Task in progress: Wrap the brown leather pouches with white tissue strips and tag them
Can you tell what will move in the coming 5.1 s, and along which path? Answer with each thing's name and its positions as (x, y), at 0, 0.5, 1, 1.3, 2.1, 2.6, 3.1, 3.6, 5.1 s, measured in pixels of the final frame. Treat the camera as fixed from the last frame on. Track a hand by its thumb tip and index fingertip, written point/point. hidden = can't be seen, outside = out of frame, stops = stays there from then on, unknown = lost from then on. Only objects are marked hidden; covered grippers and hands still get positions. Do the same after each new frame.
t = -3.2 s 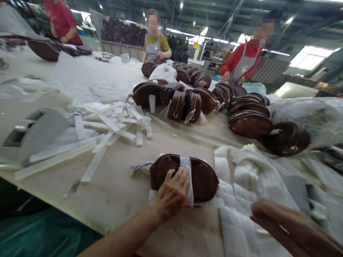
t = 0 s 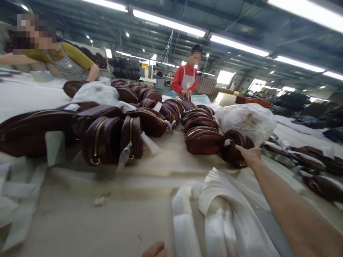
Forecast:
brown leather pouch: (237, 148) (293, 162) hidden hidden hidden hidden hidden hidden hidden
right hand: (236, 147)/(245, 149) (324, 176)/(323, 170) unknown

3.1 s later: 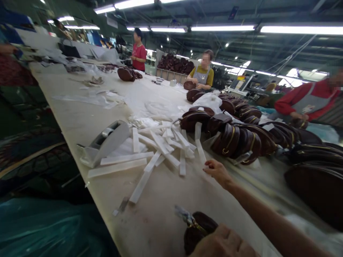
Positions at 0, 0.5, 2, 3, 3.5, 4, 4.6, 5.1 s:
brown leather pouch: (209, 236) outside outside outside outside outside outside outside
narrow white tissue strip: (200, 151) outside outside hidden hidden hidden hidden hidden
wide white tissue strip: hidden hidden outside (277, 242) (263, 223) (263, 223) (264, 211) outside
left hand: outside/(245, 252) outside outside outside/(254, 240) (254, 253)/(240, 241) outside/(242, 247) (246, 253)/(235, 241) (253, 242)/(243, 235)
right hand: (202, 166)/(203, 164) outside outside unknown

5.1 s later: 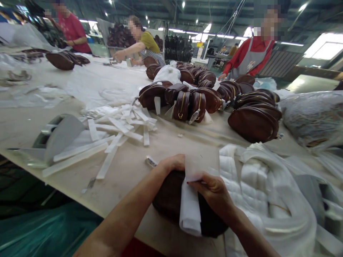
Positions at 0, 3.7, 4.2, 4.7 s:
brown leather pouch: (189, 203) hidden hidden (195, 195)
wide white tissue strip: (193, 171) hidden hidden (195, 203)

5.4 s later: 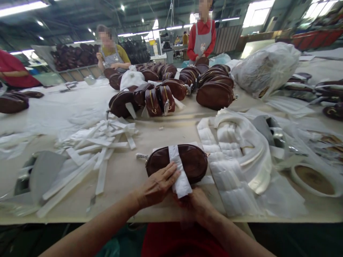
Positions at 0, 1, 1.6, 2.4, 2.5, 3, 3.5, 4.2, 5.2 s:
long white tissue strip: hidden hidden hidden hidden hidden (198, 188) (196, 182) (151, 188) (151, 188)
left hand: (171, 186)/(181, 173) (172, 186)/(178, 181) (176, 189)/(179, 184) (178, 198)/(180, 185) (175, 199)/(181, 184) (173, 195)/(181, 180) (175, 184)/(180, 178) (179, 187)/(180, 185) (179, 186)/(181, 182)

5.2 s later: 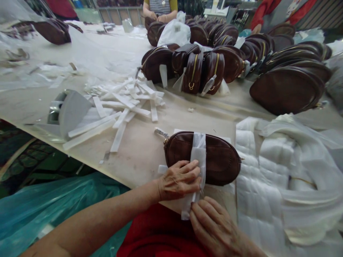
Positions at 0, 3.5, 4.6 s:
wide white tissue strip: (198, 166) (198, 156) (196, 156)
left hand: (197, 186)/(200, 182) (194, 180)/(201, 175) (192, 181)/(199, 175)
right hand: (203, 225)/(189, 218) (253, 200)/(250, 209) (206, 132)/(207, 133)

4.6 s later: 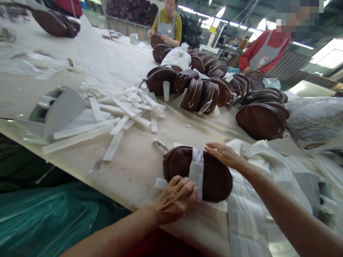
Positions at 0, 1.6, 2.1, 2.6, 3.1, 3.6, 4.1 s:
brown leather pouch: (198, 173) outside hidden hidden hidden hidden hidden
brown leather pouch: (261, 121) (274, 111) (263, 104) (224, 160) (216, 188) (219, 193) (213, 186)
left hand: (192, 198)/(198, 191) (216, 161)/(215, 160) (216, 158)/(212, 159) (229, 198)/(248, 188) (206, 177)/(204, 176) (214, 185)/(212, 166) (211, 180)/(210, 176)
right hand: (205, 149)/(204, 150) (278, 121)/(281, 117) (265, 112)/(265, 112) (239, 164)/(227, 162) (236, 203)/(234, 187) (232, 194)/(235, 175) (231, 185)/(226, 178)

